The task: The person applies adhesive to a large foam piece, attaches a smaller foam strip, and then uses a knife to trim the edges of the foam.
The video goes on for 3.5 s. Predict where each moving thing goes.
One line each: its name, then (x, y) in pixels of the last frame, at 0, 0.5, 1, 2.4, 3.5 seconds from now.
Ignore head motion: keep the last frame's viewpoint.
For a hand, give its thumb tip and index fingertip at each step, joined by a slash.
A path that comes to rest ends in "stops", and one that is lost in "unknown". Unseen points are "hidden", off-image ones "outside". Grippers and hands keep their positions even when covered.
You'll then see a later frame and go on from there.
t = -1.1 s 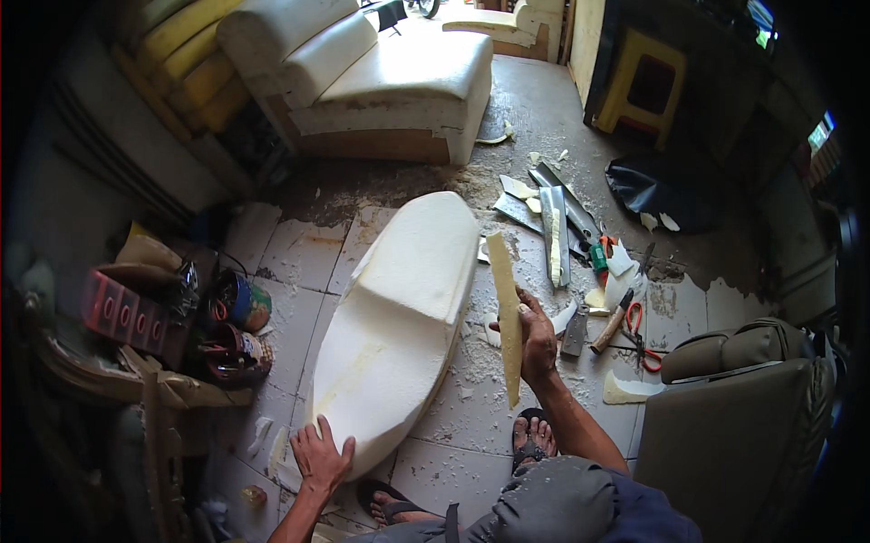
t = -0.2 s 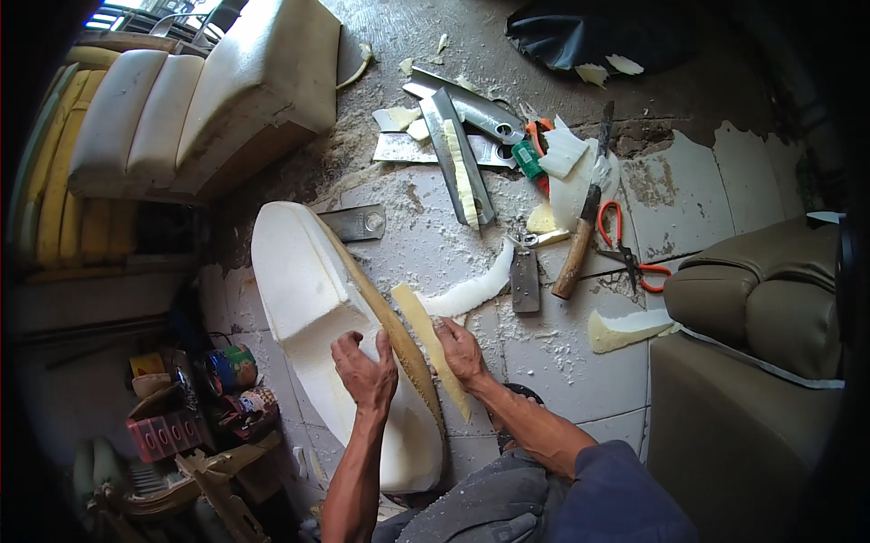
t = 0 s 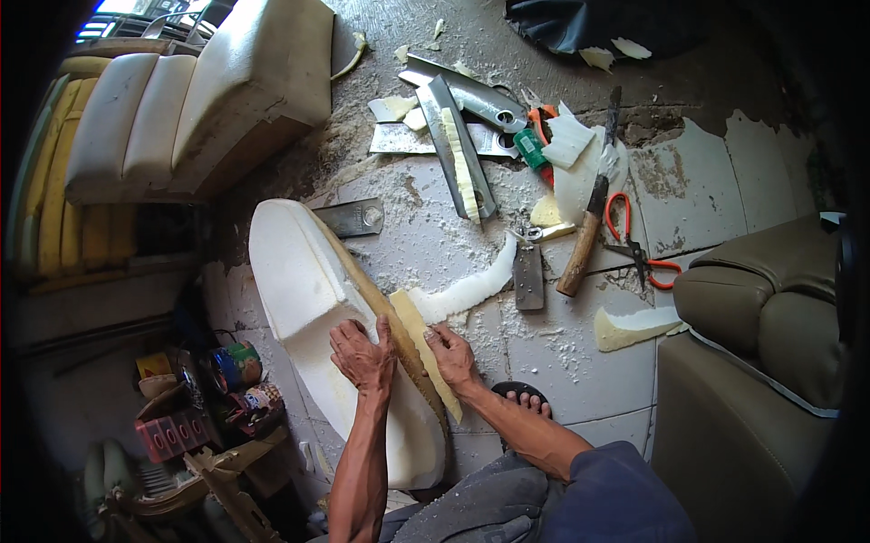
long yellow foam strip: (426, 353) (421, 358) (413, 355) stops
right hand: (427, 333)/(422, 329) (421, 341)/(422, 337) (417, 346)/(420, 339) (402, 358)/(412, 339) (388, 324)/(388, 317)

